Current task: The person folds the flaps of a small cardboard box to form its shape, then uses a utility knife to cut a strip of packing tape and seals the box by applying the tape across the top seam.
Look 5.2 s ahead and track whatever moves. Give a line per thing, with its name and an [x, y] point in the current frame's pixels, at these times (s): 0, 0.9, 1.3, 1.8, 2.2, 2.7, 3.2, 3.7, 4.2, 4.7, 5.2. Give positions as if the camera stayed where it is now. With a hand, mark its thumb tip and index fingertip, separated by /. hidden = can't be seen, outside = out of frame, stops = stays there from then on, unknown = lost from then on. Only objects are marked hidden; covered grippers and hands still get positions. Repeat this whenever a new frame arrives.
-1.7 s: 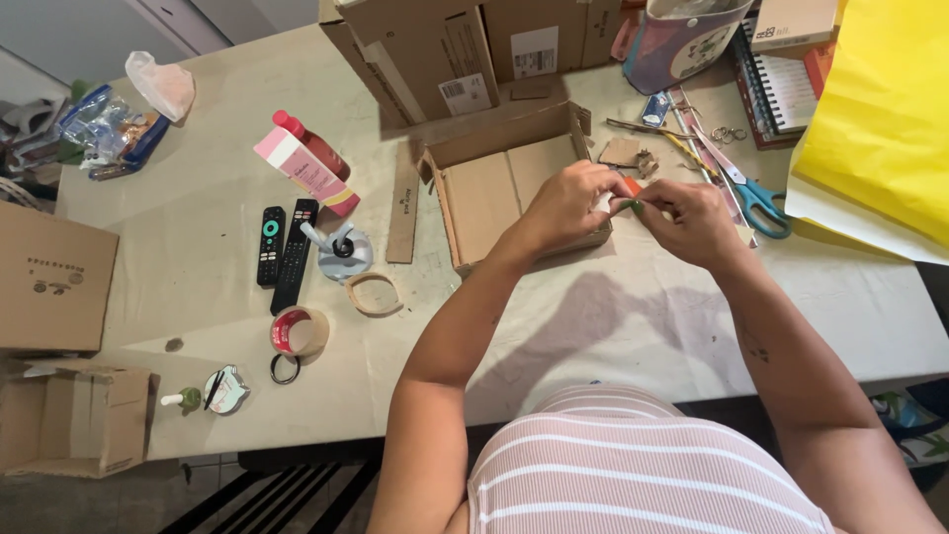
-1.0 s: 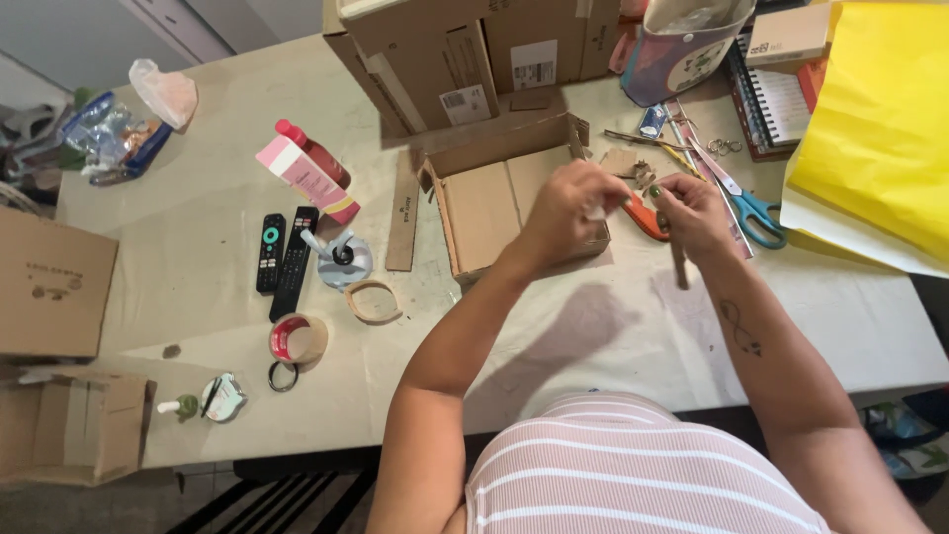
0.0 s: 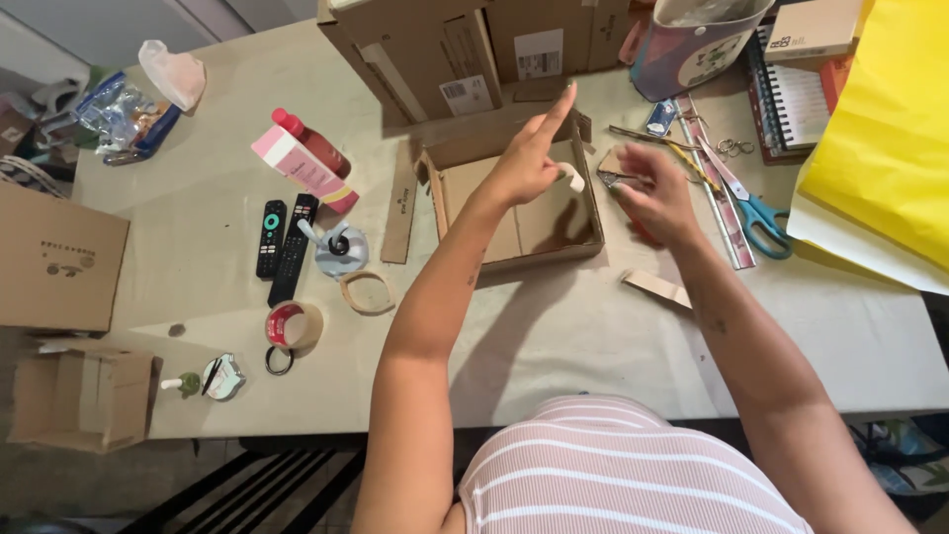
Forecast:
short piece of tan packing tape: [572, 177] [612, 51] [588, 85] [584, 97] [595, 113] [605, 112] [595, 102] [575, 118] [571, 104] [571, 110] [600, 129]
left hand: [557, 166]/[573, 86] [467, 154]/[451, 116] [443, 185]/[442, 156] [439, 163]/[433, 156] [436, 165]/[431, 157] [578, 166]/[573, 150] [602, 160]/[583, 147] [598, 165]/[582, 147] [601, 161]/[578, 153] [588, 155]/[582, 158] [583, 157]/[579, 162]
right hand: [613, 186]/[623, 148] [605, 87]/[628, 67] [577, 135]/[605, 68] [577, 129]/[604, 81] [580, 136]/[618, 101] [590, 136]/[627, 103] [596, 111]/[605, 87] [578, 105]/[578, 119] [563, 109]/[558, 96] [576, 108]/[574, 96] [608, 128]/[602, 123]

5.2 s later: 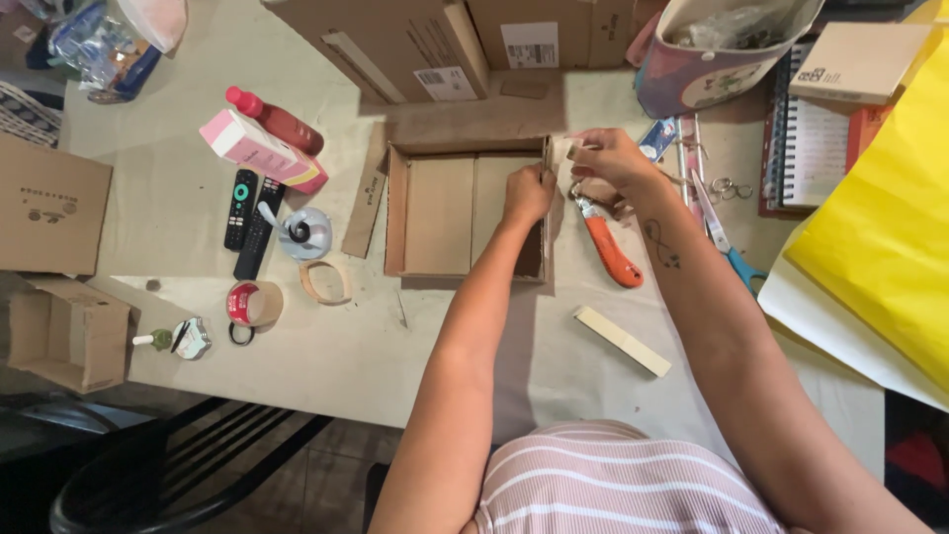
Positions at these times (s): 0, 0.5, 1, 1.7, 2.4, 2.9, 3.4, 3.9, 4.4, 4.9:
left hand: [551, 171]/[549, 174] [550, 175]/[545, 186] [552, 173]/[546, 186] [548, 166]/[551, 183] [547, 164]/[553, 180] [547, 164]/[552, 182] [548, 167]/[549, 163] [554, 182]/[540, 154] [558, 179]/[569, 140] [561, 180]/[570, 150]
right hand: [570, 155]/[566, 145] [562, 181]/[559, 175] [563, 182]/[563, 176] [555, 173]/[558, 175] [564, 164]/[565, 161] [572, 163]/[567, 158] [589, 149]/[578, 143] [589, 107]/[559, 113] [577, 123]/[562, 112] [575, 141]/[569, 158]

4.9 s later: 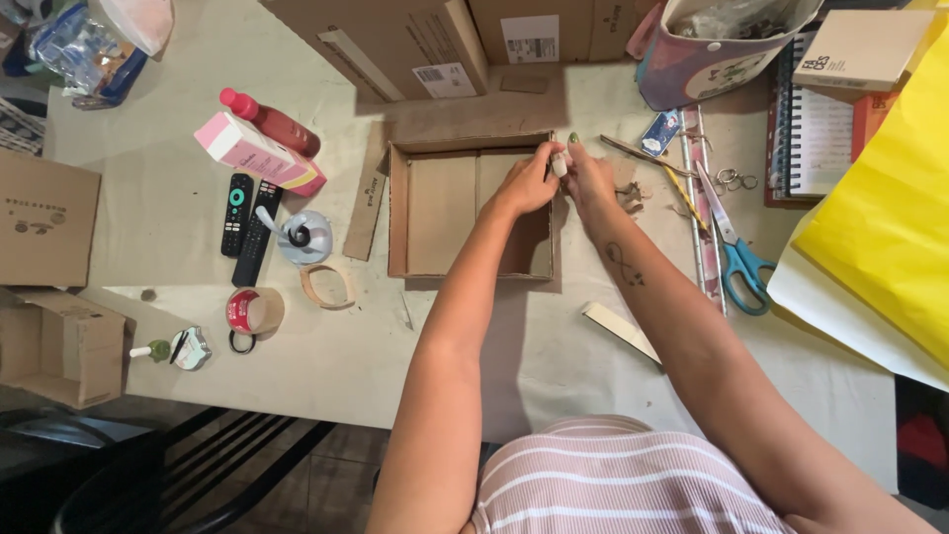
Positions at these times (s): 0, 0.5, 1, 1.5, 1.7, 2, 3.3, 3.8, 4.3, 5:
small open cardboard box: [472, 208] [473, 207] [472, 206] [473, 206] [474, 207] [473, 206] [471, 187] [473, 199] [445, 224] [434, 230]
short piece of tan packing tape: [559, 163] [569, 172] [573, 178] [600, 158] [575, 163] [567, 155] [539, 56] [528, 64] [436, 125] [423, 132]
left hand: [555, 176]/[563, 147] [556, 176]/[564, 147] [557, 176]/[565, 147] [556, 177]/[564, 148] [558, 177]/[566, 147] [559, 177]/[565, 147] [441, 144]/[435, 118] [437, 139]/[438, 111] [375, 108]/[443, 123] [314, 110]/[433, 117]
right hand: [568, 137]/[563, 154] [603, 176]/[614, 161] [586, 168]/[578, 165] [615, 155]/[605, 151] [583, 168]/[579, 156] [568, 164]/[571, 153] [547, 58]/[504, 61] [510, 85]/[531, 58] [429, 157]/[469, 107] [442, 136]/[437, 127]

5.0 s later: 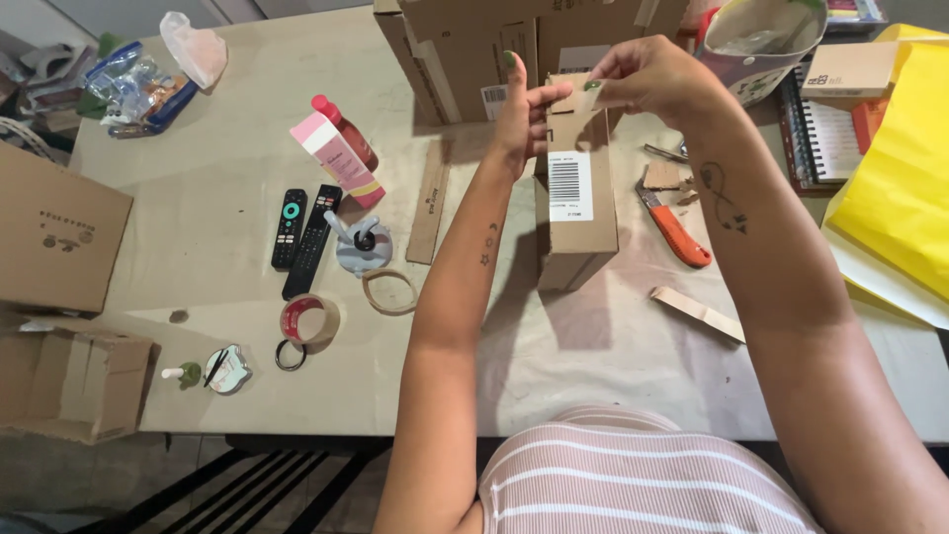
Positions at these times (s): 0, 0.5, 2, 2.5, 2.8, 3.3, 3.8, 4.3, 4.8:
short piece of tan packing tape: [581, 92] [574, 98] [571, 111] [574, 111] [578, 109] [563, 109] [568, 111] [575, 113] [556, 114]
left hand: [513, 60]/[574, 90] [533, 63]/[571, 88] [565, 109]/[560, 87] [562, 110]/[559, 91] [566, 107]/[563, 89] [563, 104]/[556, 84] [566, 105]/[559, 90] [564, 114]/[562, 95] [548, 109]/[542, 109]
right hand: [596, 97]/[594, 89] [585, 104]/[604, 78] [596, 108]/[610, 104] [617, 104]/[627, 87] [619, 103]/[630, 94] [577, 133]/[566, 109] [546, 166]/[573, 117] [579, 129]/[598, 143] [567, 87]/[563, 61]

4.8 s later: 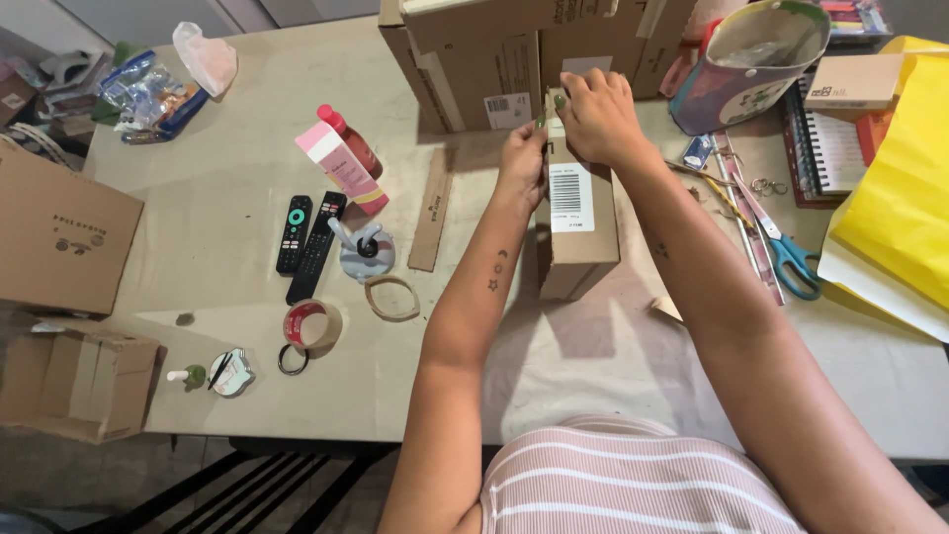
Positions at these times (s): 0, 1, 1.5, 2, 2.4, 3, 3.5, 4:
small open cardboard box: [580, 194] [565, 196] [571, 194] [589, 191] [620, 192] [546, 192] [556, 190] [598, 191]
short piece of tan packing tape: [558, 126] [557, 129] [564, 127] [590, 120] [657, 106] hidden hidden hidden
left hand: [549, 121]/[544, 121] [541, 133]/[541, 140] [569, 127]/[560, 133] [517, 167]/[511, 165] [539, 245]/[528, 238] [528, 142]/[477, 59] [583, 130]/[552, 81] [554, 99]/[560, 92]
right hand: [568, 100]/[564, 73] [574, 128]/[565, 77] [576, 123]/[567, 85] [609, 114]/[598, 74] [641, 123]/[674, 72] [625, 182]/[619, 184] [581, 166]/[578, 169] [596, 126]/[636, 76]

